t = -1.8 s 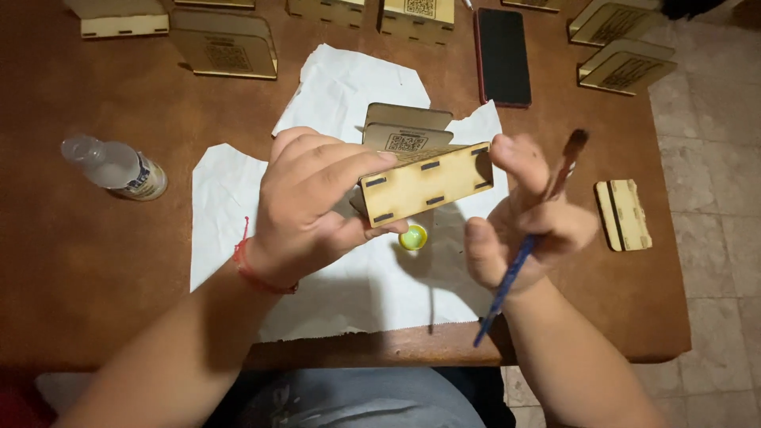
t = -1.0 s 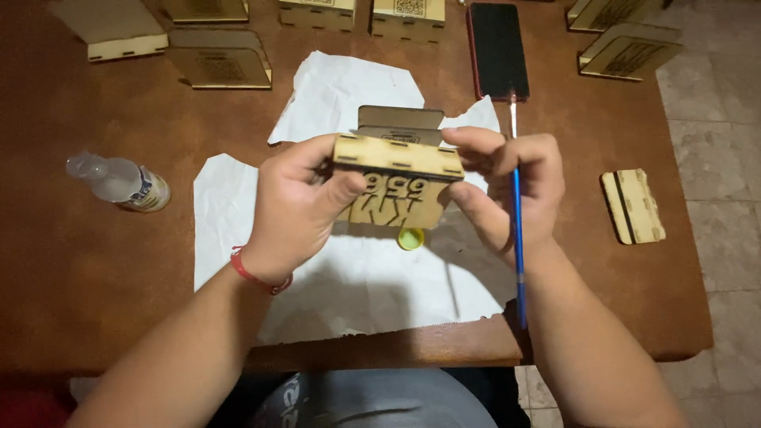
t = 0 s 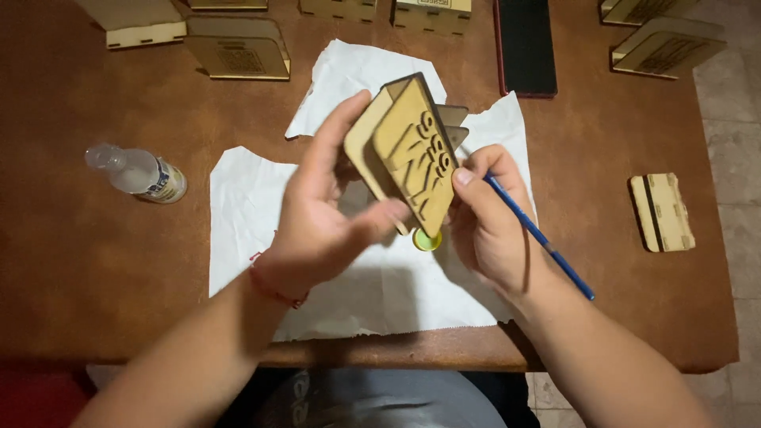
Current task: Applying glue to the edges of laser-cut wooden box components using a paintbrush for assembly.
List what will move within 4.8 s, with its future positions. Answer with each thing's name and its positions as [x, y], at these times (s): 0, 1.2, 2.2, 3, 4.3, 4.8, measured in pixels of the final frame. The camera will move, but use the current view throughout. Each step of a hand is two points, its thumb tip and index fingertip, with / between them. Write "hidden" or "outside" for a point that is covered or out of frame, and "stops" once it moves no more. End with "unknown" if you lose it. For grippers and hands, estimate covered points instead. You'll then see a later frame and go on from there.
laser-cut wooden holder with raised KM 656 lettering: [404, 155] [368, 199] [333, 246] stops
blue-handled paintbrush: [523, 221] [447, 275] [530, 260] [528, 261] [563, 256] [542, 256]
yellow bottle cap of glue: [427, 239] [427, 239] [427, 239] [437, 246] [452, 272] [446, 273]
left hand: [405, 206]/[363, 96] [380, 273]/[324, 138] [350, 322]/[301, 184] [437, 279]/[434, 212] [453, 295]/[461, 230] [331, 352]/[334, 343]
right hand: [456, 173]/[470, 182] [381, 276]/[434, 275] [463, 252]/[476, 249] [468, 251]/[472, 258] [548, 240]/[546, 254] [541, 237]/[527, 253]

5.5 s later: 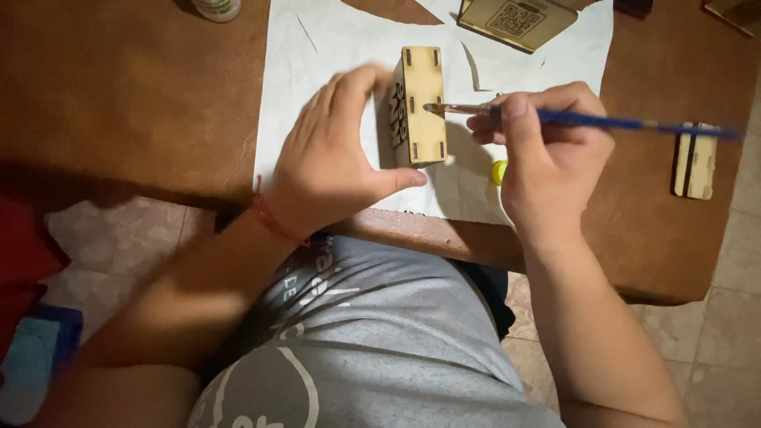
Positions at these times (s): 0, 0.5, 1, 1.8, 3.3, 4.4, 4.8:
blue-handled paintbrush: [577, 120] [584, 114] [569, 91] [569, 43] outside outside outside
left hand: [420, 183]/[382, 73] [420, 179]/[407, 26] [420, 178]/[408, 39] [416, 182]/[401, 40] [414, 183]/[396, 50] stops
right hand: [516, 94]/[521, 115] [501, 95]/[508, 116] [485, 62]/[497, 76] [460, 61]/[474, 78] outside [495, 8]/[510, 8] outside

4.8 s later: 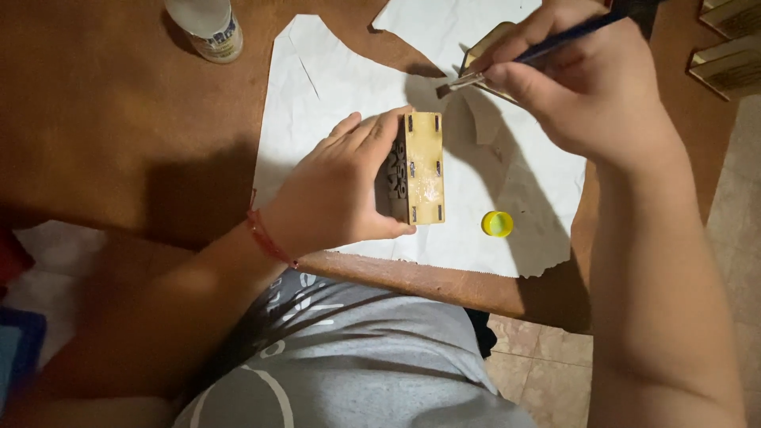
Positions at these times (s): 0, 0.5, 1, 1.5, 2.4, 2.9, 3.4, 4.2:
blue-handled paintbrush: [556, 42] [549, 44] [548, 52] [560, 172] [553, 270] [560, 259] [572, 234] [576, 287]
right hand: [486, 70]/[502, 74] [488, 77]/[506, 73] [474, 92]/[484, 92] [453, 178]/[470, 172] [457, 250]/[470, 240] [472, 244]/[486, 244] [481, 225]/[496, 226] [517, 278]/[511, 251]

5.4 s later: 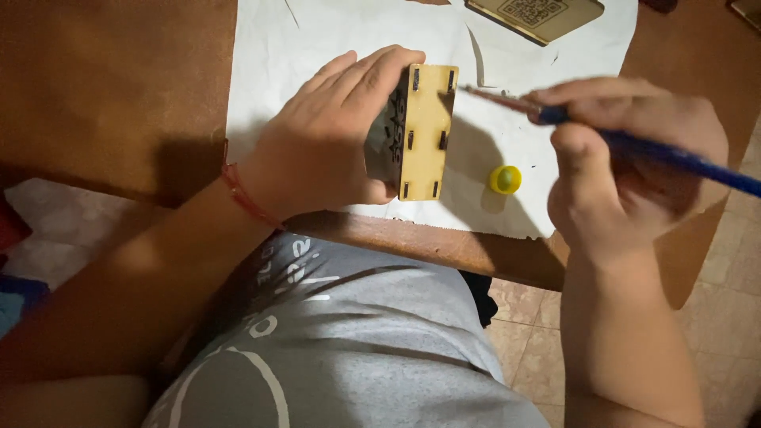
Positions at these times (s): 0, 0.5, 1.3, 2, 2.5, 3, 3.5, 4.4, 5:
blue-handled paintbrush: [612, 138] [590, 182] [578, 275] [582, 230] [592, 239] [592, 63] [581, 266] [573, 268] [531, 292]
left hand: [387, 192]/[416, 65] [387, 194]/[415, 64] [398, 195]/[421, 71] [394, 195]/[417, 48] [395, 190]/[418, 43] [391, 189]/[416, 58] [399, 192]/[420, 69] [393, 197]/[416, 64] [395, 193]/[416, 63]
right hand: [561, 117]/[583, 107] [488, 167]/[502, 165] [470, 240]/[483, 228] [543, 215]/[549, 219] [537, 216]/[532, 213] [502, 60]/[518, 81] [469, 242]/[472, 233] [456, 250]/[464, 227] [425, 251]/[453, 253]

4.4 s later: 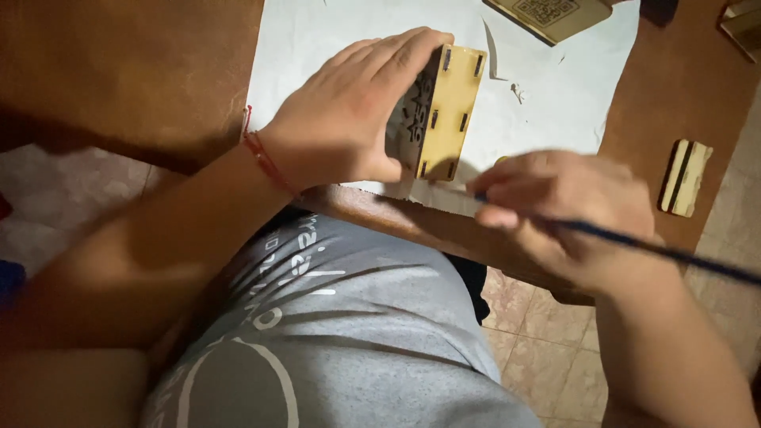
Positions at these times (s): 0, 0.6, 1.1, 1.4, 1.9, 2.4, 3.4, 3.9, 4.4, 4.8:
laser-cut wooden holder with raised KM 656 lettering: [445, 113] [445, 111] [443, 105] [443, 111] [446, 115] [444, 117] [448, 119] [447, 120] [445, 121] [449, 128]
blue-handled paintbrush: [589, 231] [548, 253] [564, 264] [591, 149] [606, 153] [621, 29] [625, 48] [612, 51] [609, 63] [590, 36]
left hand: [412, 172]/[447, 41] [413, 170]/[445, 41] [426, 175]/[444, 41] [429, 186]/[444, 40] [418, 194]/[447, 41] [410, 178]/[445, 39] [411, 176]/[448, 44] [410, 174]/[449, 48] [405, 175]/[445, 44] [410, 182]/[457, 55]
right hand: [480, 210]/[482, 198] [449, 213]/[473, 221] [458, 228]/[471, 229] [467, 131]/[494, 129] [479, 160]/[506, 156] [496, 38]/[507, 41] [574, 36]/[599, 31] [544, 49]/[567, 41] [541, 55]/[564, 50] [548, 27]/[554, 45]

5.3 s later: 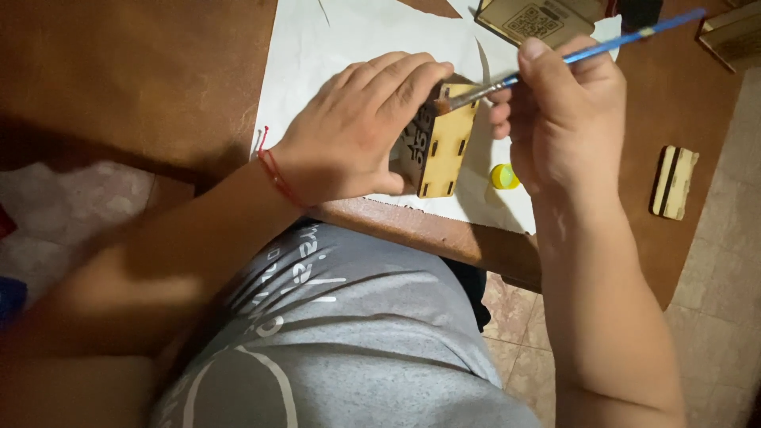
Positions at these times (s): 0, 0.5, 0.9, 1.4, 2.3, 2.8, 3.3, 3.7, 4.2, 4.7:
laser-cut wooden holder with raised KM 656 lettering: [444, 140] [442, 129] [444, 131] [444, 130] [441, 124] stops
blue-handled paintbrush: [568, 59] [609, 131] [584, 166] [580, 167] [547, 266] [558, 271] [610, 89] [604, 157] [606, 58] [591, 85]
left hand: [402, 191]/[446, 74] [404, 186]/[438, 61] [405, 189]/[441, 62] [406, 187]/[439, 62] [409, 177]/[439, 58] [416, 173]/[435, 52] [410, 173]/[439, 56] [408, 179]/[438, 58] [403, 178]/[439, 55] [416, 178]/[439, 56]
right hand: [527, 41]/[541, 76] [557, 103]/[586, 92] [494, 118]/[512, 113] [472, 124]/[493, 124] [451, 228]/[461, 226] [469, 232]/[482, 229] [498, 101]/[513, 95] [494, 136]/[504, 133] [513, 56]/[521, 58] [473, 99]/[487, 92]

